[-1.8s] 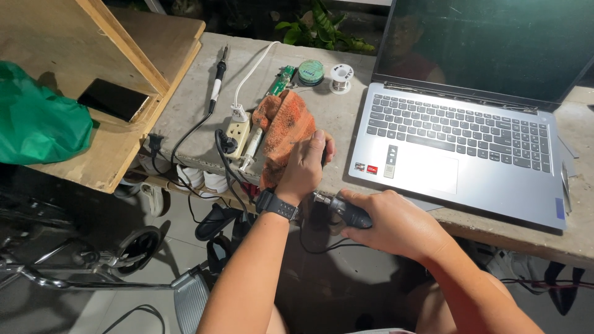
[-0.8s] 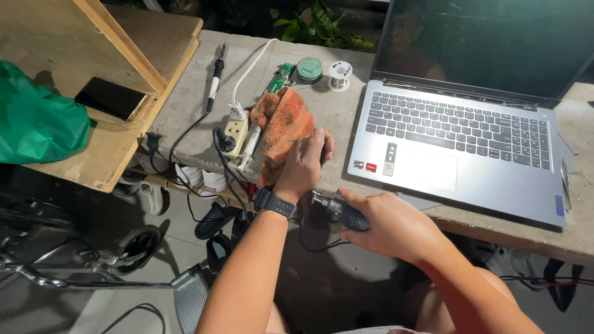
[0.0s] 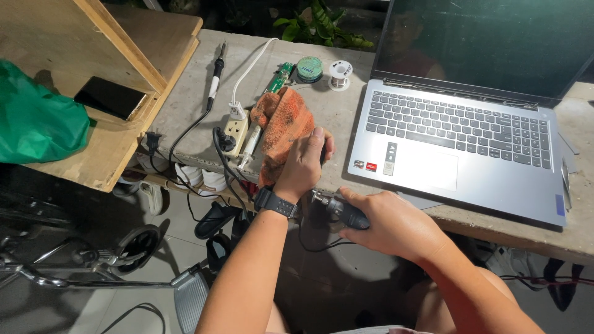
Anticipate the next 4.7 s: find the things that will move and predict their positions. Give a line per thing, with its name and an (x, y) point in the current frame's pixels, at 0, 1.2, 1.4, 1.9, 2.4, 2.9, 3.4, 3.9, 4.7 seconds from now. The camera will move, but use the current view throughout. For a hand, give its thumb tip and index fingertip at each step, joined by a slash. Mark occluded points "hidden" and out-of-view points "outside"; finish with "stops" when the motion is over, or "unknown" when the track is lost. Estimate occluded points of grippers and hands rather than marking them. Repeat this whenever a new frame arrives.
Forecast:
dark grey rotary tool: (355, 218) (359, 214) (358, 214) (358, 214) (358, 214) (371, 215) (377, 209) (366, 206) (362, 207)
yellow and black pliers: (323, 157) (321, 160) (320, 160) (319, 161) (321, 159) (319, 163) (314, 172) (310, 173) (314, 169)
left hand: (316, 126)/(329, 155) (315, 128)/(329, 154) (315, 129)/(329, 155) (313, 129)/(328, 155) (315, 129)/(329, 155) (310, 133)/(327, 157) (300, 161)/(326, 165) (300, 152)/(324, 159) (305, 148)/(328, 163)
right hand: (350, 231)/(348, 192) (347, 224)/(345, 189) (347, 224)/(347, 188) (348, 225)/(348, 188) (348, 225)/(347, 188) (355, 228)/(353, 191) (360, 217)/(359, 180) (351, 213)/(359, 181) (347, 215)/(354, 182)

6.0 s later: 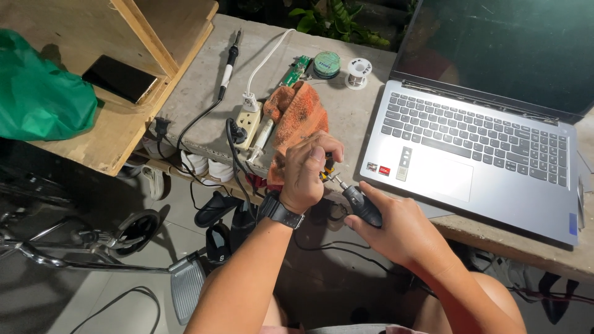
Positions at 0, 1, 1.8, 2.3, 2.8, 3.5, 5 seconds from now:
dark grey rotary tool: (368, 212) (368, 212) (368, 213) (368, 213) (367, 213) (367, 214) (387, 206)
right hand: (355, 219)/(362, 185) (355, 220)/(361, 184) (355, 220)/(360, 185) (355, 221)/(359, 185) (356, 221)/(358, 186) (354, 222)/(357, 186) (365, 211)/(371, 185)

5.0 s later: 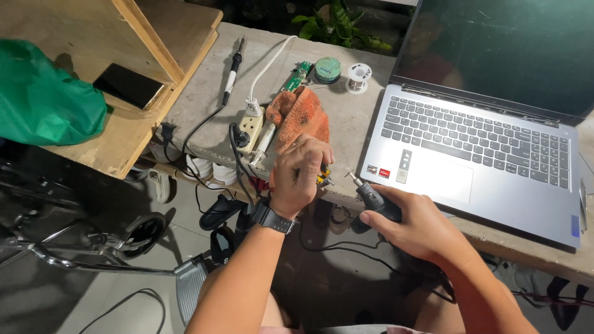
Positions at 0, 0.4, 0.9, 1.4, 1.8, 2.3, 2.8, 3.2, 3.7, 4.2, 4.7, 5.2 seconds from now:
dark grey rotary tool: (386, 209) (378, 212) (373, 220) (370, 220) stops
yellow and black pliers: (322, 174) (321, 188) (313, 197) (307, 201) (307, 202) (310, 197) (311, 197) (312, 196) (318, 193) (323, 191) hidden hidden
left hand: (314, 148)/(328, 165) (316, 170)/(323, 182) (304, 187)/(321, 196) (296, 200)/(319, 200) (295, 202)/(318, 201) (303, 191)/(322, 196) (305, 189)/(323, 195) (305, 187)/(323, 194) (310, 183)/(325, 192) (314, 178)/(328, 190) (323, 171)/(333, 186) (328, 170)/(336, 180)
right hand: (364, 213)/(371, 187) (357, 216)/(369, 191) (357, 225)/(365, 196) (352, 224)/(361, 192) (349, 225)/(360, 193) (350, 225)/(361, 191) (349, 225)/(361, 191) (349, 224)/(360, 191) (351, 225)/(361, 192) (352, 227)/(360, 191) (356, 226)/(361, 188) (350, 229)/(361, 184)

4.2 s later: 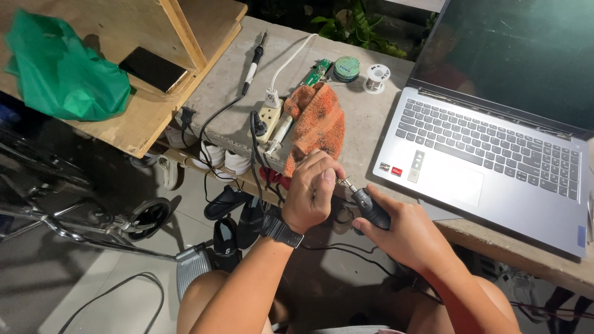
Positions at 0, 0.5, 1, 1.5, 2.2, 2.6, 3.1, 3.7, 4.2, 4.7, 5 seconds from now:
left hand: (330, 168)/(342, 182) (339, 162)/(348, 178) (344, 161)/(350, 173) (346, 158)/(350, 171) (346, 157)/(350, 172) (343, 156)/(347, 172) (342, 151)/(344, 171) stops

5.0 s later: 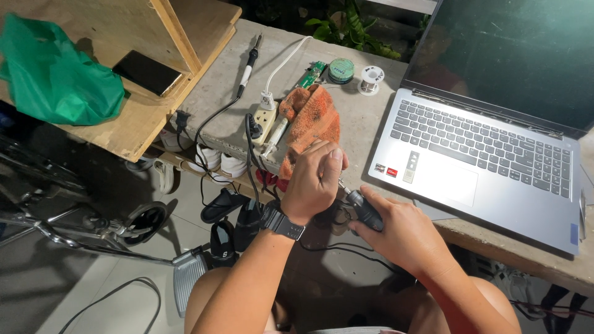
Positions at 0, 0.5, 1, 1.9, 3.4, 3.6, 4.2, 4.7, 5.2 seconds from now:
dark grey rotary tool: (370, 216) (377, 220) (397, 220) (383, 218) (371, 214) stops
yellow and black pliers: hidden (334, 174) (326, 185) (314, 196) (320, 188) stops
left hand: (337, 151)/(340, 171) (328, 151)/(335, 171) (314, 171)/(329, 176) (303, 202)/(312, 193) (309, 185)/(308, 209) (309, 185)/(309, 208) (313, 183)/(310, 208) (314, 184)/(312, 207) (312, 183)/(313, 204)
right hand: (352, 225)/(362, 188) (358, 232)/(364, 195) (378, 229)/(384, 193) (367, 224)/(374, 193) (354, 221)/(364, 188) stops

